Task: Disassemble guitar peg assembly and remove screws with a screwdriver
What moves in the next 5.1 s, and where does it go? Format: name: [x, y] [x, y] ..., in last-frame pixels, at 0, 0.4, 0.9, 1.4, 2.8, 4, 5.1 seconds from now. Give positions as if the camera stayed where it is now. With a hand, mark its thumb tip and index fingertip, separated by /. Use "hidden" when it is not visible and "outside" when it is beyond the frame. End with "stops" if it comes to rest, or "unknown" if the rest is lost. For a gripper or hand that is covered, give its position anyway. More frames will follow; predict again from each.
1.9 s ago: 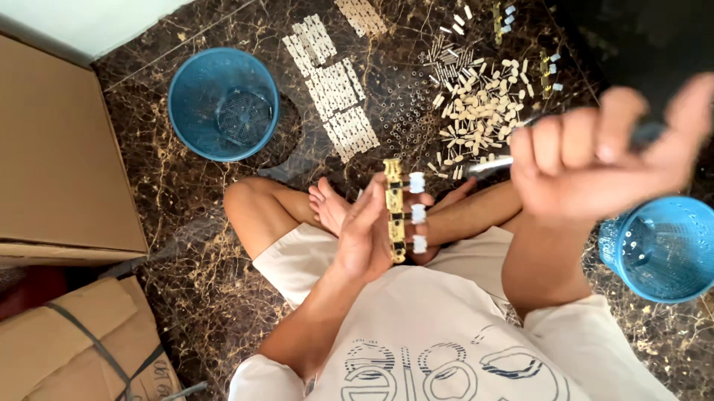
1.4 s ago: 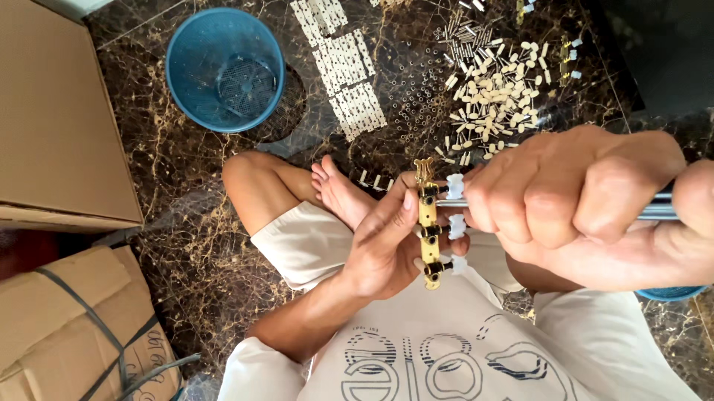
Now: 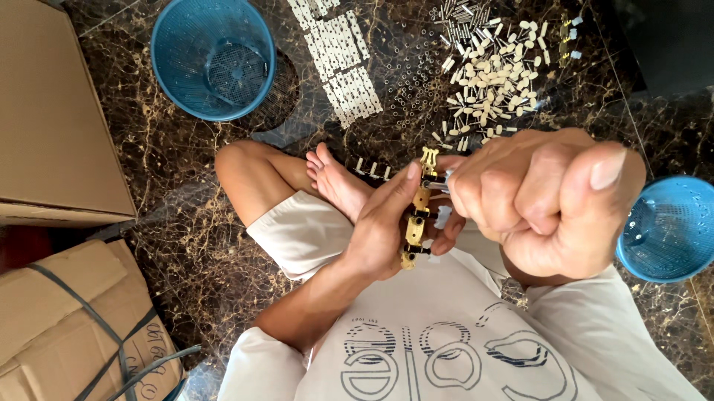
gold guitar tuning peg assembly: [421, 209] [425, 212] [418, 208] [418, 209] [401, 218] [374, 185] [368, 178]
black-handled screwdriver: [524, 187] [529, 192] [489, 192] [486, 196] [433, 228] [399, 182] [375, 161]
left hand: [418, 166]/[465, 168] [420, 169]/[463, 170] [412, 181]/[460, 156] [418, 185]/[462, 161] [396, 201]/[429, 174] [367, 167]/[396, 131] [353, 160]/[375, 128]
right hand: [599, 162]/[542, 219] [632, 188]/[565, 171] [558, 208]/[568, 185] [512, 235]/[577, 200] [415, 251]/[473, 261] [407, 207]/[422, 191] [397, 186]/[398, 157]

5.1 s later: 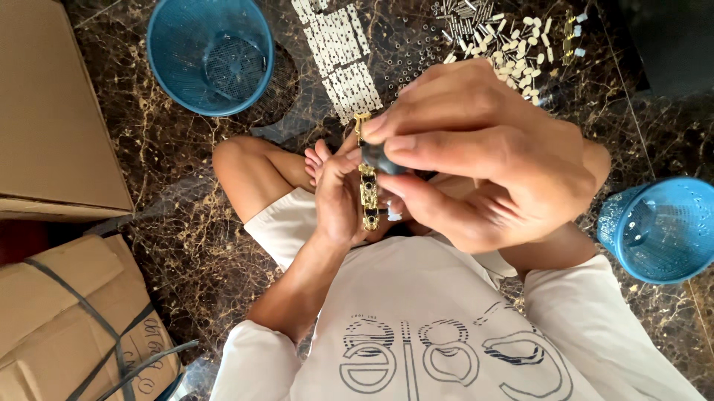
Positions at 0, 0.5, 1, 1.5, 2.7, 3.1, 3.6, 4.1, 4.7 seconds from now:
gold guitar tuning peg assembly: [369, 174] [381, 172] [393, 174] [398, 174] [399, 176] [401, 176] [400, 176] [398, 176] [379, 173]
black-handled screwdriver: [379, 157] [409, 152] [431, 154] [440, 149] [437, 147] [444, 154] [440, 150] [500, 174] hidden
left hand: [355, 155]/[378, 123] [373, 153]/[404, 118] [382, 155]/[421, 117] [390, 152]/[427, 117] [390, 154]/[422, 119] [393, 154]/[424, 116] [394, 152]/[426, 120] [388, 154]/[427, 120] [370, 156]/[396, 114]
right hand: [400, 183]/[403, 153] [402, 163]/[436, 138] [429, 190]/[473, 137] [483, 168]/[490, 127] [468, 159]/[483, 122] [445, 184]/[487, 141] [460, 165]/[480, 138] [551, 190]/[619, 176] [387, 136]/[385, 125]

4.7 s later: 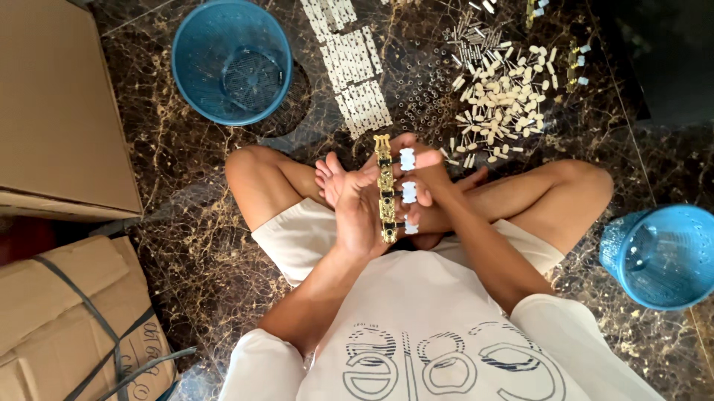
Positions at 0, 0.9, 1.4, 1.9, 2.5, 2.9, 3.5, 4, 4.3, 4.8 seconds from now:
gold guitar tuning peg assembly: [388, 189] [405, 198] [403, 199] [394, 194] [395, 191] [398, 190] [421, 194] [415, 195] [393, 191] [385, 190]
left hand: [380, 172]/[406, 134] [399, 178]/[433, 158] [398, 180]/[427, 158] [388, 174]/[415, 152] [388, 170]/[416, 150] [393, 170]/[422, 152] [424, 180]/[431, 124] [410, 175]/[451, 194] [388, 170]/[420, 162] [379, 176]/[403, 170]
right hand: [394, 154]/[393, 143] [412, 183]/[410, 176] [459, 162]/[463, 157] [556, 110]/[558, 108] [543, 117]/[543, 113] [563, 102]/[541, 109] [429, 135]/[390, 145] [419, 142]/[395, 149] [462, 137]/[458, 136] [552, 117]/[560, 110]

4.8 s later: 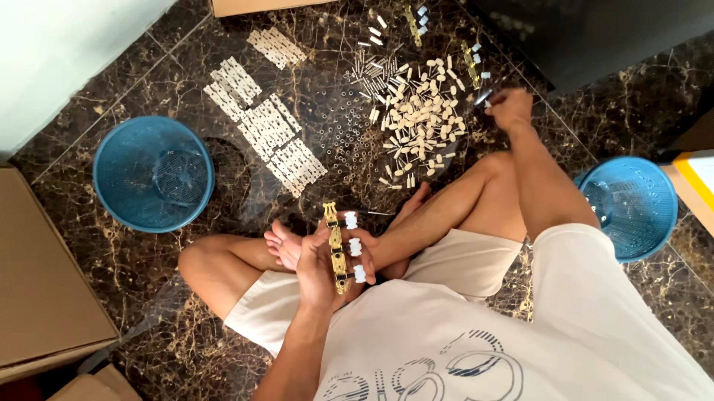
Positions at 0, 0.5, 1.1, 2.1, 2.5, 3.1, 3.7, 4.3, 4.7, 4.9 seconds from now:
gold guitar tuning peg assembly: [338, 247] [342, 250] [306, 234] [325, 250] [324, 252] [345, 240] [343, 255] [339, 265] stops
black-handled screwdriver: [398, 216] [398, 216] [361, 208] [317, 294] [322, 302] [353, 294] [294, 354] [292, 361] [309, 362] [312, 367]
small cream peg roller: hidden [479, 105] [457, 130] [457, 130] [457, 130] [457, 130] hidden hidden hidden hidden
left hand: [327, 238]/[350, 221] [329, 232]/[354, 219] [286, 224]/[310, 213] [309, 253]/[337, 214] [308, 253]/[339, 220] [328, 237]/[348, 198] [322, 245]/[376, 229] [340, 287]/[365, 234] [335, 292]/[369, 245] [337, 290]/[361, 235]
right hand: [482, 111]/[487, 102] [479, 113]/[480, 104] [361, 210]/[358, 197] [390, 254]/[420, 222] [394, 258]/[429, 231] [464, 204]/[429, 263] [389, 321]/[376, 280] [380, 338]/[379, 314] [413, 355]/[381, 328] [385, 345]/[389, 334]

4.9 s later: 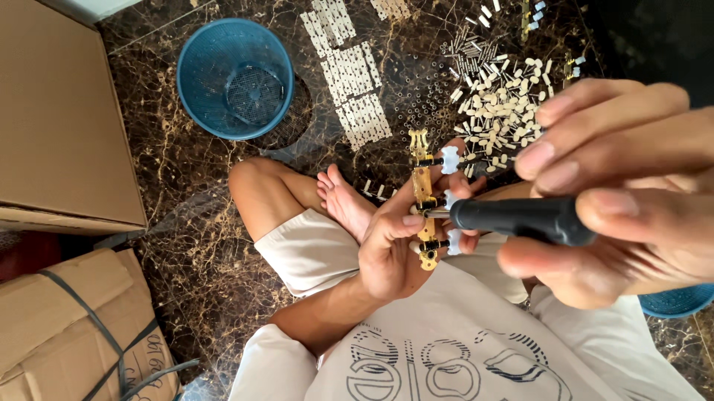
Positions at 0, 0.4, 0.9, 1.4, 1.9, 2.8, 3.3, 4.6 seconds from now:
black-handled screwdriver: [509, 217] [516, 221] [519, 221] [510, 219] [512, 219] [506, 218] [508, 217] [522, 208]
left hand: [419, 219]/[453, 177] [417, 218]/[454, 189] [413, 218]/[457, 194] [417, 215]/[456, 183] [417, 216]/[456, 175] [417, 214]/[456, 185] [417, 214]/[460, 175] [422, 219]/[460, 182]
right hand: [519, 252]/[601, 208] [554, 241]/[623, 207] [512, 250]/[631, 210] [516, 239]/[607, 206] [542, 231]/[621, 209] [501, 248]/[603, 218] [500, 248]/[600, 211] [522, 221]/[629, 195]

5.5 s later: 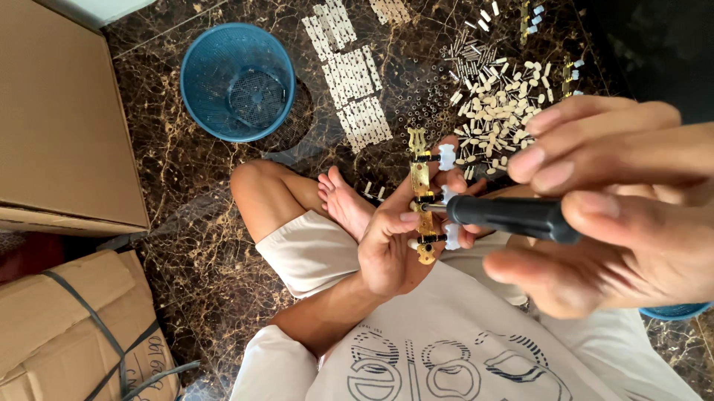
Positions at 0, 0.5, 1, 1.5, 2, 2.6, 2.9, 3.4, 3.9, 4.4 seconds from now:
gold guitar tuning peg assembly: [424, 196] [425, 195] [418, 191] [390, 186] [394, 188] [396, 179] [401, 178] [403, 170] [406, 164] [410, 159]
black-handled screwdriver: [502, 214] [504, 220] [597, 228] hidden hidden hidden hidden hidden hidden hidden
left hand: [417, 216]/[454, 157] [418, 213]/[450, 176] [409, 211]/[446, 164] [383, 207]/[416, 157] [387, 208]/[414, 158] [402, 204]/[411, 145] [400, 198]/[403, 133] [399, 179]/[384, 136] [404, 181]/[410, 131] [394, 161]/[402, 125]
right hand: [491, 259]/[583, 208] [535, 247]/[588, 209] [634, 214]/[668, 210] [413, 142]/[399, 153] [389, 184]/[390, 179] [415, 200]/[414, 191] [417, 193]/[419, 185] [418, 181]/[425, 182] [418, 183]/[427, 173] [419, 175]/[428, 171]

